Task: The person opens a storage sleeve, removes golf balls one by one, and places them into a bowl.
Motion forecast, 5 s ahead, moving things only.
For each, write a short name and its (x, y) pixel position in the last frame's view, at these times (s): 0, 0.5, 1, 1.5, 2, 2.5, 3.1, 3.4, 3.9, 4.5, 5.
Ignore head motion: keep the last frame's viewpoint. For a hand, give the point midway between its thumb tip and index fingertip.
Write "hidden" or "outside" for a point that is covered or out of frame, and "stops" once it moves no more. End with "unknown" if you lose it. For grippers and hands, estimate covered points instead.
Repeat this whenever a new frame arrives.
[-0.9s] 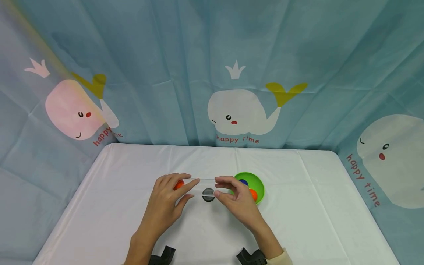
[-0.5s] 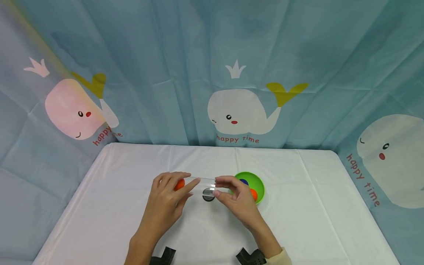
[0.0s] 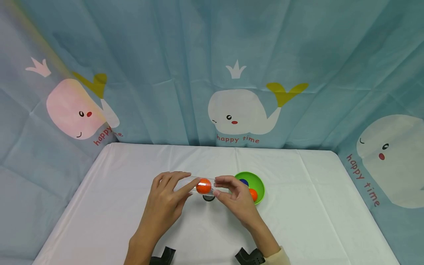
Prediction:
orange golf ball: (203, 186) (216, 187) (221, 183) (227, 181) (229, 180) (236, 177) (242, 176) (243, 175) (250, 175) (254, 175) (256, 176)
right hand: (210, 187) (212, 186) (216, 184) (223, 181) (226, 181) (232, 178) (239, 176) (240, 175) (248, 174) (251, 174) (253, 176)

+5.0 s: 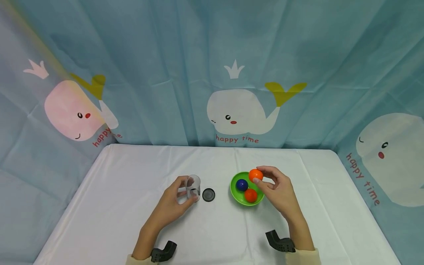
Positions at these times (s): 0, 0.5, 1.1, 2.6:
orange golf ball: (256, 176) (256, 177) (257, 178) (251, 187)

